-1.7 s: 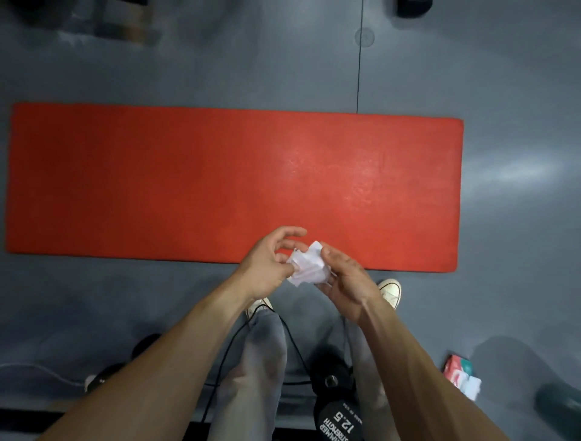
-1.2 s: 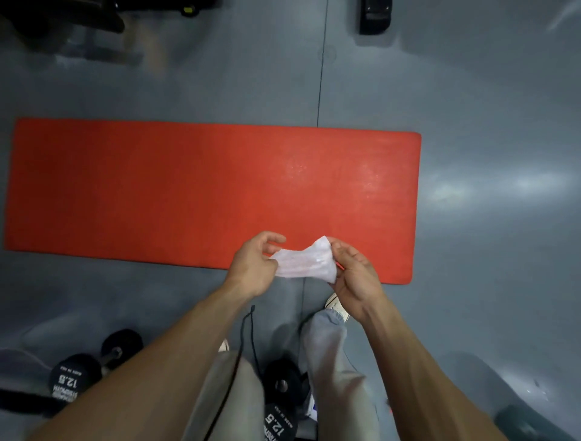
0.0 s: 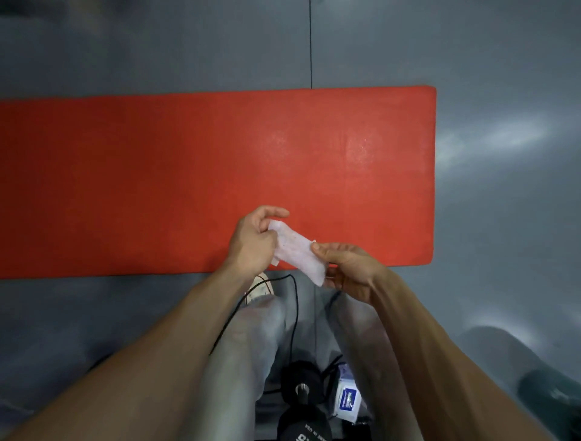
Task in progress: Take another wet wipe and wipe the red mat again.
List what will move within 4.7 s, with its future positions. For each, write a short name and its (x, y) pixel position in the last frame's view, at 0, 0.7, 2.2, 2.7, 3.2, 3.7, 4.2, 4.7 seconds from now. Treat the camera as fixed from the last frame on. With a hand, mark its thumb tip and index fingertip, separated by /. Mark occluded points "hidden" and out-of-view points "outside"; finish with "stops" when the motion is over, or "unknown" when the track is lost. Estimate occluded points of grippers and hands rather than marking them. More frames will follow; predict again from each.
white wet wipe: (296, 250) (313, 202) (333, 187) (339, 177) (340, 204) (333, 216) (352, 212) (351, 215)
left hand: (265, 242)/(287, 218) (273, 199)/(290, 181) (303, 162)/(304, 160) (303, 165)/(306, 164) (302, 181)/(304, 185) (315, 176)/(328, 187) (334, 174)/(344, 176) (346, 200)/(347, 204)
right hand: (310, 245)/(306, 251) (337, 192)/(341, 195) (360, 190)/(362, 191) (372, 156)/(366, 156) (376, 183)/(376, 194) (335, 194)/(335, 207) (353, 194)/(354, 203) (365, 208)/(359, 212)

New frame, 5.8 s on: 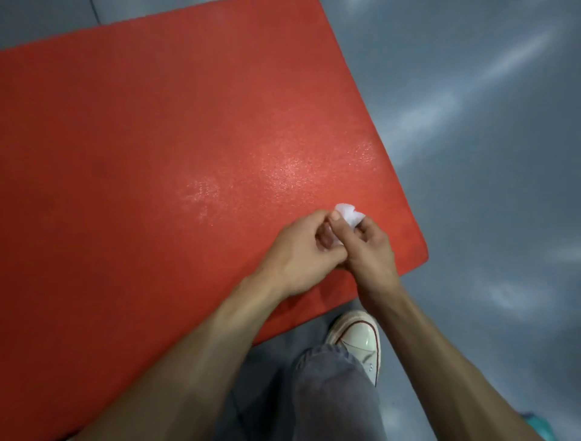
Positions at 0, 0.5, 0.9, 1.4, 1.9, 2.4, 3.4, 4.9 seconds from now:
white wet wipe: (347, 218) (428, 162) (430, 243) (380, 271) (390, 272) (401, 274) (341, 297) (412, 232)
left hand: (343, 241)/(345, 235) (328, 239)/(321, 186) (326, 239)/(318, 185) (326, 241)/(319, 187) (325, 243)/(319, 188) (324, 242)/(317, 188) (325, 241)/(318, 188) (263, 198)/(260, 170)
right hand: (332, 216)/(329, 222) (431, 166)/(431, 172) (435, 245)/(428, 245) (379, 279)/(389, 281) (384, 279)/(400, 278) (396, 278)/(409, 275) (343, 306)/(352, 297) (417, 215)/(417, 233)

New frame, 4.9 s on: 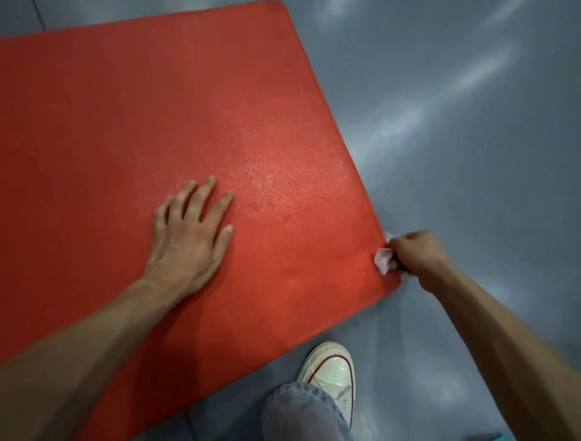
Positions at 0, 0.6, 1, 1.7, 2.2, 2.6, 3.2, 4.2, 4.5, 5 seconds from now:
white wet wipe: (384, 258) (350, 181) (348, 176) (338, 170) (353, 134) (357, 184) (328, 118) (270, 2) (170, 10) (153, 5)
left hand: (229, 228)/(227, 197) (198, 180)/(187, 147) (194, 179)/(186, 144) (190, 190)/(189, 144) (101, 264)/(106, 236) (154, 159)/(154, 134) (161, 153)/(161, 126) stops
right hand: (389, 241)/(389, 259) (358, 166)/(354, 182) (355, 161)/(355, 177) (332, 145)/(348, 162) (347, 107)/(362, 144) (363, 169)/(364, 192) (326, 126)/(330, 132) outside/(272, 0) (178, 1)/(185, 7) outside/(166, 4)

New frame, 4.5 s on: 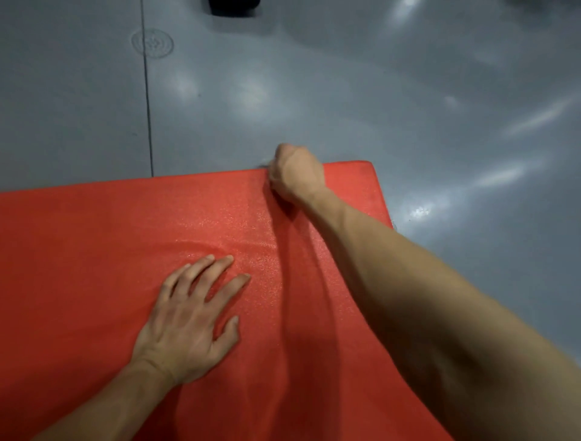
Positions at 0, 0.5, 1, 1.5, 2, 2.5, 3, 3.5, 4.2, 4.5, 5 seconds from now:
white wet wipe: (271, 167) (258, 164) (287, 169) (288, 195) (321, 195) (270, 163) (372, 160) (347, 158) (339, 203) (337, 190) (343, 243)
right hand: (281, 163)/(284, 164) (268, 163)/(268, 163) (294, 177)/(296, 177) (290, 196)/(297, 199) (328, 199)/(329, 202) (277, 169)/(277, 169) (371, 161)/(374, 164) (351, 158)/(352, 157) (343, 203)/(343, 202) (345, 188)/(346, 189) (349, 241)/(348, 240)

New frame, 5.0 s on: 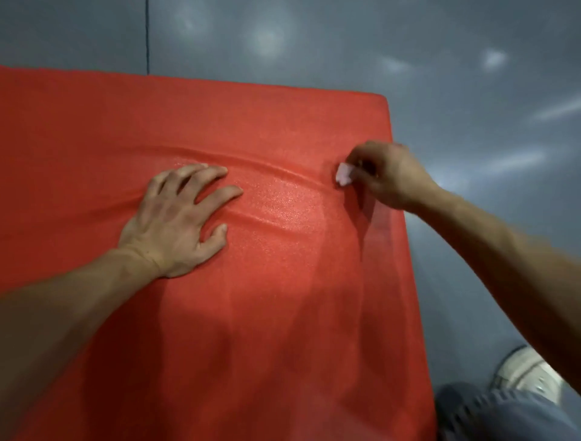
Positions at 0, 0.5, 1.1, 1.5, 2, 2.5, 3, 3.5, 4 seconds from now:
white wet wipe: (344, 174) (379, 283) (386, 363) (352, 429) outside outside outside outside outside
left hand: (224, 227)/(232, 188) (225, 226)/(232, 187) (218, 294)/(229, 260) (175, 396)/(196, 356) (143, 440)/(168, 396) outside/(148, 421) outside/(129, 434) outside/(129, 436) outside/(128, 436)
right hand: (350, 171)/(349, 172) (384, 280)/(386, 282) (386, 358)/(386, 363) (347, 432)/(352, 432) outside outside outside outside outside

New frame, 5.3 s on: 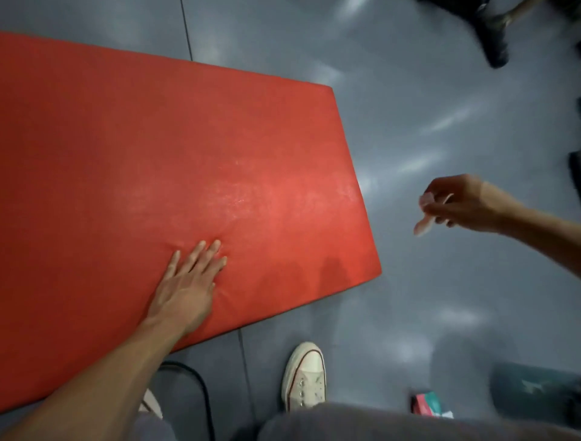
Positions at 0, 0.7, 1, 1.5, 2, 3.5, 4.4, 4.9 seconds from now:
white wet wipe: (425, 216) (326, 264) (365, 233) (333, 233) (331, 227) (354, 193) (354, 182) (324, 176)
left hand: (210, 277)/(222, 248) (245, 251)/(244, 232) (262, 196)/(260, 180) (264, 182)/(261, 162) (260, 181)/(260, 162) (272, 196)/(260, 158) (276, 192)/(264, 158) (260, 160)/(249, 136)
right hand: (427, 205)/(428, 208) (331, 264)/(330, 270) (366, 238)/(366, 236) (334, 241)/(334, 236) (334, 233)/(332, 230) (357, 200)/(354, 197) (356, 188)/(355, 188) (325, 181)/(323, 181)

